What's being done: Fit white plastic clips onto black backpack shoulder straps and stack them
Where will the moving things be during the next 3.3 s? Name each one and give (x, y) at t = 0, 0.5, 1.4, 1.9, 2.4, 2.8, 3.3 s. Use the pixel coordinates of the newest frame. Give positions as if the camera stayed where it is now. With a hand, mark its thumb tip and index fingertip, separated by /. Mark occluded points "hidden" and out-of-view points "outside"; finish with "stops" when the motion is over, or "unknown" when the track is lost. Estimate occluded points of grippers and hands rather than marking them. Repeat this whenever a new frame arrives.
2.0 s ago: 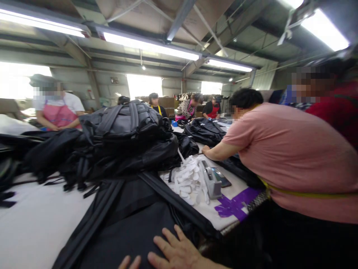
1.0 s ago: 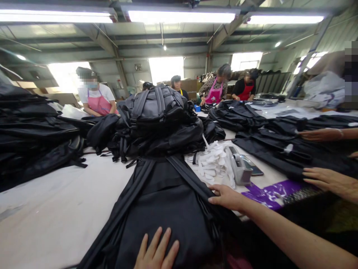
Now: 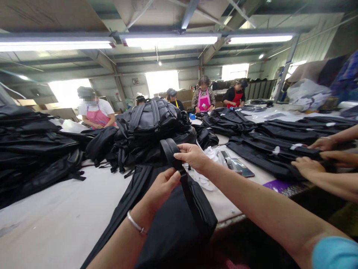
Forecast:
left hand: (180, 173)/(185, 170) (180, 159)/(181, 163) (173, 148)/(175, 152) (169, 184)/(176, 187) (179, 204)/(178, 206) (186, 214)/(186, 205) (176, 193)/(179, 195)
right hand: (173, 153)/(172, 149) (177, 179)/(177, 174) (182, 185)/(181, 186) (183, 181)/(179, 179) (181, 184)/(178, 180) (179, 186)/(171, 183) (178, 188)/(174, 185)

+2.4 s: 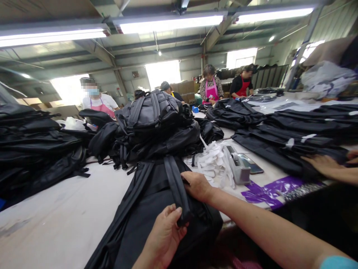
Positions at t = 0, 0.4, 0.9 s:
left hand: (182, 207)/(181, 210) (190, 220)/(190, 209) (179, 195)/(182, 196)
right hand: (184, 183)/(181, 179) (182, 187)/(174, 183) (181, 188)/(176, 185)

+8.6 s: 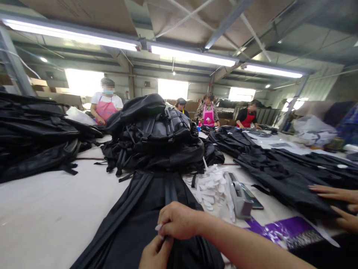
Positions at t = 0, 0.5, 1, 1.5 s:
black backpack with shoulder straps: (151, 220) (146, 233) (155, 216) (150, 230)
white plastic strap clip: (160, 227) (162, 232) (166, 240) (164, 236)
right hand: (160, 235)/(162, 238) (162, 237)/(164, 245) (166, 248)/(167, 246) (168, 238)/(167, 243)

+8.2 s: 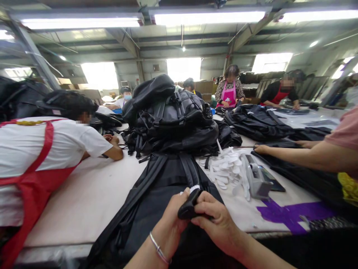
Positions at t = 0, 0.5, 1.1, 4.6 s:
black backpack with shoulder straps: (165, 205) (170, 198) (175, 188) (169, 191)
white plastic strap clip: (194, 188) (195, 192) (193, 189) (188, 198)
left hand: (192, 188)/(193, 198) (191, 188)/(191, 201) (190, 185)/(191, 196) (187, 194)/(186, 208)
right hand: (194, 219)/(194, 220) (194, 211)/(198, 211) (198, 216)/(197, 201) (194, 197)/(192, 199)

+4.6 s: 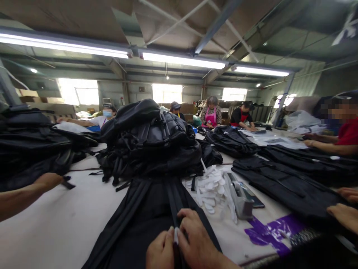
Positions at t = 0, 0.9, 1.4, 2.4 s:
black backpack with shoulder straps: (154, 228) (152, 245) (159, 240) (159, 246)
white plastic strap clip: (177, 235) (178, 235) (190, 220) (191, 216)
left hand: (175, 229)/(175, 249) (185, 233)/(187, 241) (190, 222)/(191, 230) (186, 217)/(189, 230)
right hand: (183, 232)/(181, 235) (183, 232)/(185, 214) (200, 225)/(202, 244) (197, 246)/(195, 238)

